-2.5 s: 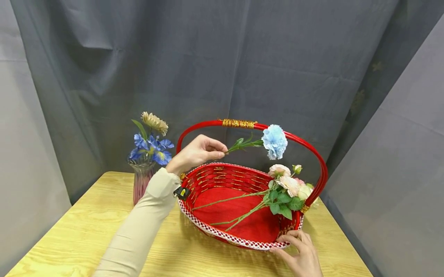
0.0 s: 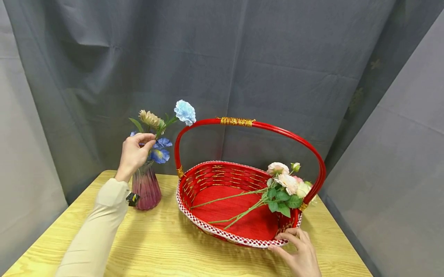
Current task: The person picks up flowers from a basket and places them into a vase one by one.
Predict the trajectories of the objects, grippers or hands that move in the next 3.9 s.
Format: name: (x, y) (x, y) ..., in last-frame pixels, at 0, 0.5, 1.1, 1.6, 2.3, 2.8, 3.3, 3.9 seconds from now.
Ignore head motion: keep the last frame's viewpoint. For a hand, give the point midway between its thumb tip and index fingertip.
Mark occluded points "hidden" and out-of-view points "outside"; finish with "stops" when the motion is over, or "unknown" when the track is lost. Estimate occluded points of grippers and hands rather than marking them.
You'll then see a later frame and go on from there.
light blue carnation: (181, 115) (173, 120) stops
left hand: (164, 139) (159, 148) (160, 145) (170, 147) (198, 156) (216, 165) (235, 176) (258, 190)

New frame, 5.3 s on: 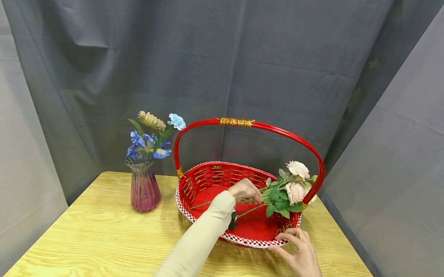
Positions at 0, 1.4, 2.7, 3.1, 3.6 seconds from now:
pale peach rose spray: (280, 187) (269, 159) (232, 171) (220, 170) (208, 161)
left hand: (268, 198) (263, 177) (220, 189) (210, 188) (198, 180)

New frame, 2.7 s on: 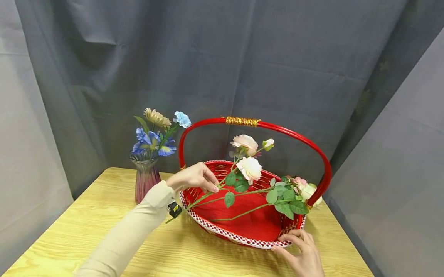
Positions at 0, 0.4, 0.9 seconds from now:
pale peach rose spray: (237, 171) (225, 169) (213, 160)
left hand: (224, 188) (214, 187) (202, 178)

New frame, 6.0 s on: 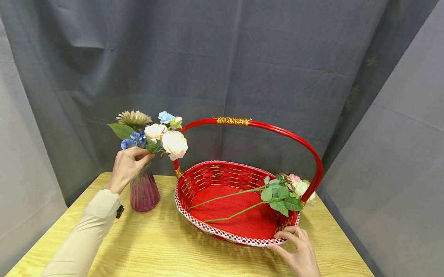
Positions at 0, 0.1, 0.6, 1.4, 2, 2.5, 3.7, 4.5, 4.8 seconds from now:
pale peach rose spray: (162, 144) (162, 143) (159, 144) (151, 149) stops
left hand: (162, 155) (163, 154) (159, 157) (158, 161) (189, 179) (213, 183) (247, 184) (250, 191) (252, 194)

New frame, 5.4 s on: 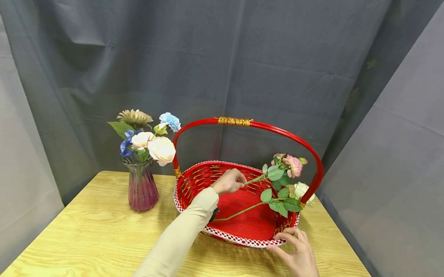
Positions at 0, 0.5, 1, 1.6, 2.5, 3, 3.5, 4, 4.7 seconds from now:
pink rose spray: (273, 173) (277, 163) (264, 160) (245, 170) (226, 170) (211, 156) (194, 129) (181, 104) (173, 77)
left hand: (250, 184) (252, 170) (239, 167) (216, 177) (198, 179) (186, 171) (178, 161) (164, 139) (156, 113)

